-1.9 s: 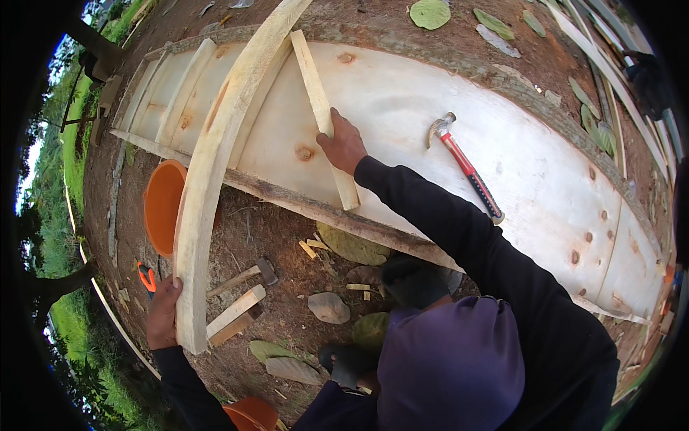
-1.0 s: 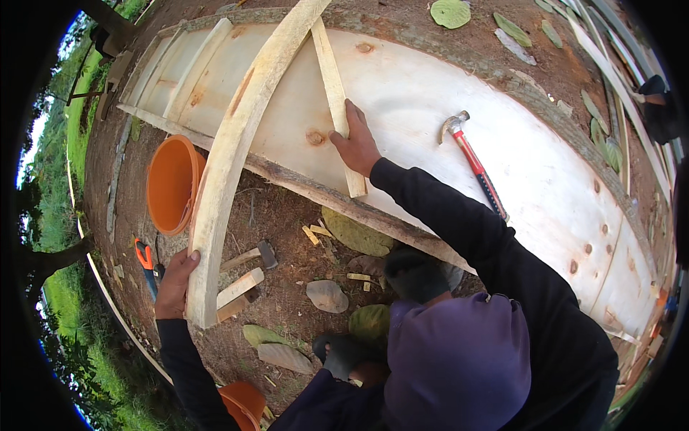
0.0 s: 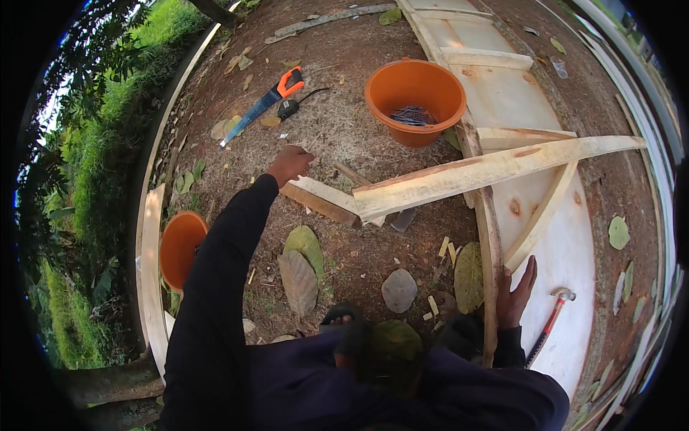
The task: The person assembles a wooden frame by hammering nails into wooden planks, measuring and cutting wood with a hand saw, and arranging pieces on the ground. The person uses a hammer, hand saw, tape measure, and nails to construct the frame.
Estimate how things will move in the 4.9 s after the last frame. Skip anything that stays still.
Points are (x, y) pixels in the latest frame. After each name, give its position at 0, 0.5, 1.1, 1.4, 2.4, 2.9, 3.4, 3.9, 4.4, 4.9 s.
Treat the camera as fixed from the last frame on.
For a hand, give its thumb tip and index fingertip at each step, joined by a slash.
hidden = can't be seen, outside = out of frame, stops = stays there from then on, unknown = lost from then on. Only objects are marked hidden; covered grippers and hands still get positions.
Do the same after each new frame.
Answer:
black and yellow tape measure: (287, 109) (287, 109) (287, 109) (287, 109) (291, 112) (302, 131) (339, 257) (380, 272) stops
wooden-handled sledge hammer: (371, 192) (371, 192) (371, 192) (371, 192) (371, 192) (371, 192) (371, 192) (409, 231) (450, 290) (390, 139)
left hand: (317, 158)/(311, 163) (337, 156)/(328, 155) (388, 119)/(389, 124) (362, 124)/(363, 134) (299, 121)/(279, 117) (297, 129)/(292, 129) (337, 256)/(340, 236) (341, 245)/(340, 238) (387, 269)/(404, 271) (318, 151)/(336, 159)

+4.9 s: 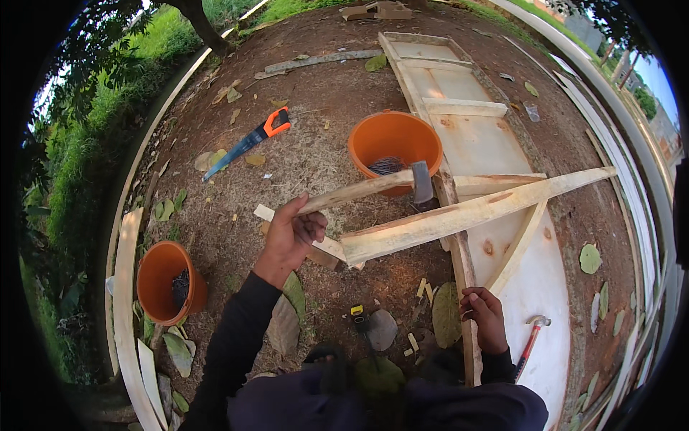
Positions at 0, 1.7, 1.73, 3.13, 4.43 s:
long pale wooden plank: (487, 208) (487, 208) (487, 208) (487, 208) (461, 218)
wooden-handled sledge hammer: (368, 187) (409, 148) stops
hand saw with orange handle: (248, 142) (249, 146) (253, 147) (564, 302) (545, 302)
pale and brown wooden block: (315, 246) (315, 246) (315, 246) (294, 242) (323, 256)
left hand: (301, 194)/(317, 204) (284, 141)/(276, 131) (282, 142)/(276, 134) (306, 245)/(308, 231) (335, 277)/(307, 246)
right hand: (469, 297)/(459, 296) (446, 297)/(469, 266) (444, 298)/(468, 266) (546, 328)/(558, 323) (414, 253)/(421, 211)

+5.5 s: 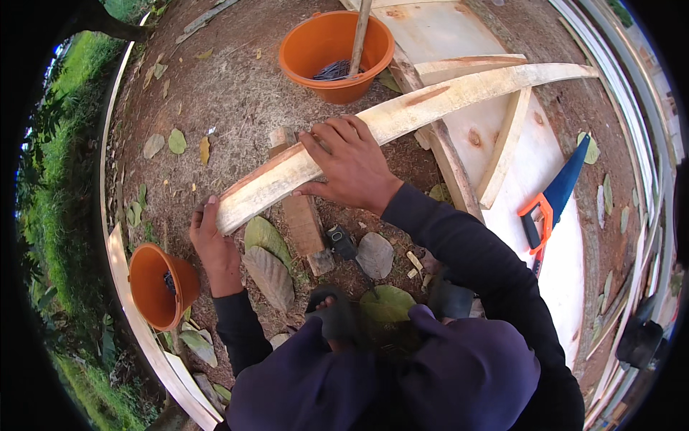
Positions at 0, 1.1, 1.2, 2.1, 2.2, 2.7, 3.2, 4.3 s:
long pale wooden plank: (398, 116) (430, 114) (424, 114) (403, 117) stops
black and yellow tape measure: (341, 242) (350, 245) (345, 252) (357, 246) (361, 248) (372, 259) (389, 234) (422, 174)
left hand: (212, 199)/(213, 199) (195, 228)/(200, 227) (193, 226)/(197, 226) (340, 242)/(340, 240) (348, 247)/(342, 246) (367, 253)/(360, 252) (379, 238)/(373, 213) (178, 241)/(183, 243)
right hand: (302, 196)/(305, 138) (344, 253)/(344, 231) (338, 252)/(336, 235) (355, 255)/(353, 228) (355, 259)/(354, 232) (371, 274)/(368, 239) (391, 263)/(401, 213) (446, 159)/(459, 151)

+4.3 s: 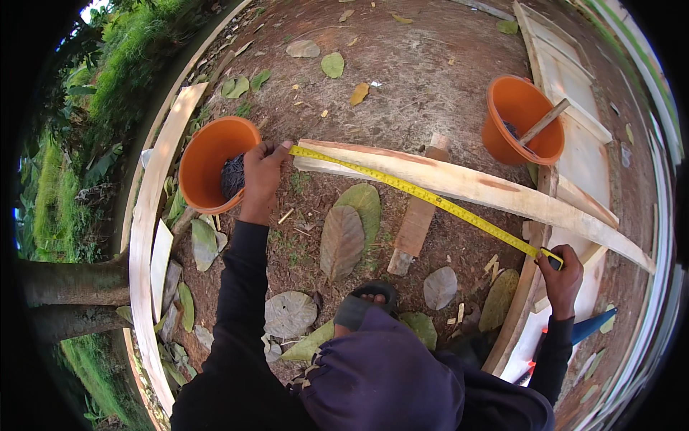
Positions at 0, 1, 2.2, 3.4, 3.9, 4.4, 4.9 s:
black and yellow tape measure: (551, 260) (568, 217) (563, 214) (421, 324) (459, 328) (460, 322) (453, 334)
left hand: (289, 145)/(289, 151) (308, 149)/(295, 148) (305, 147)/(294, 147) (452, 37)/(451, 22) (584, 319)/(601, 228) (434, 311)/(441, 305) (437, 323)/(447, 316)
right hand: (543, 256)/(553, 257) (560, 213)/(570, 215) (551, 213)/(561, 211) (439, 324)/(442, 300) (478, 307)/(477, 306) (519, 325)/(522, 311) (524, 332)/(527, 319)

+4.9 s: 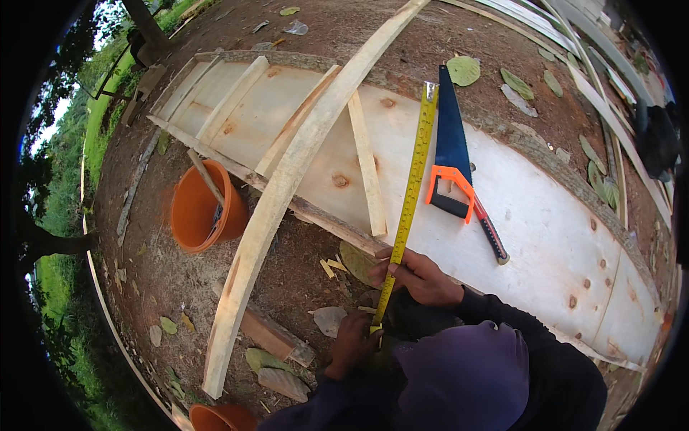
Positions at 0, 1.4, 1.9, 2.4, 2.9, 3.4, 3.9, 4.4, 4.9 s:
black and yellow tape measure: (375, 335) (365, 331) (363, 328) (353, 325) (352, 325) (351, 325) (371, 327) (338, 289) (299, 275)
hand saw with orange handle: (451, 154) (520, 200) (513, 201) stops
left hand: (377, 330)/(373, 319) (376, 311)/(375, 317) (373, 305)/(370, 311) (364, 301)/(361, 309) (364, 300)/(363, 310) (363, 301)/(362, 310) (376, 302)/(377, 301) (317, 296)/(331, 293) (287, 285)/(301, 275)
right hand: (393, 266)/(380, 256) (472, 233)/(481, 220) (420, 198)/(418, 207) (414, 188)/(410, 197) (414, 188)/(411, 198) (414, 189)/(410, 198) (370, 237)/(361, 230) (346, 299)/(322, 289) (296, 286)/(283, 279)

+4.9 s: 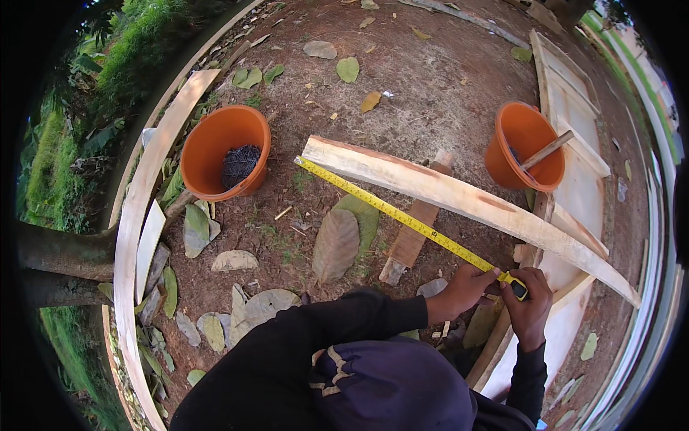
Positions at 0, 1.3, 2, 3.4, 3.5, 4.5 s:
black and yellow tape measure: (515, 287) (522, 233) (524, 231) (517, 230) (522, 240) (472, 383)
hand saw with orange handle: (536, 413) (536, 413) (536, 413) (536, 413) (536, 413) (518, 413)
left hand: (497, 270)/(502, 279) (474, 216)/(476, 208) (473, 212)/(474, 204) (470, 210)/(463, 164) (469, 208)/(461, 161) (468, 203)/(450, 195)
right hand: (506, 286)/(515, 275) (524, 237)/(528, 231) (527, 234)/(529, 227) (524, 231)/(538, 223) (526, 241)/(540, 235) (493, 403)/(504, 407)

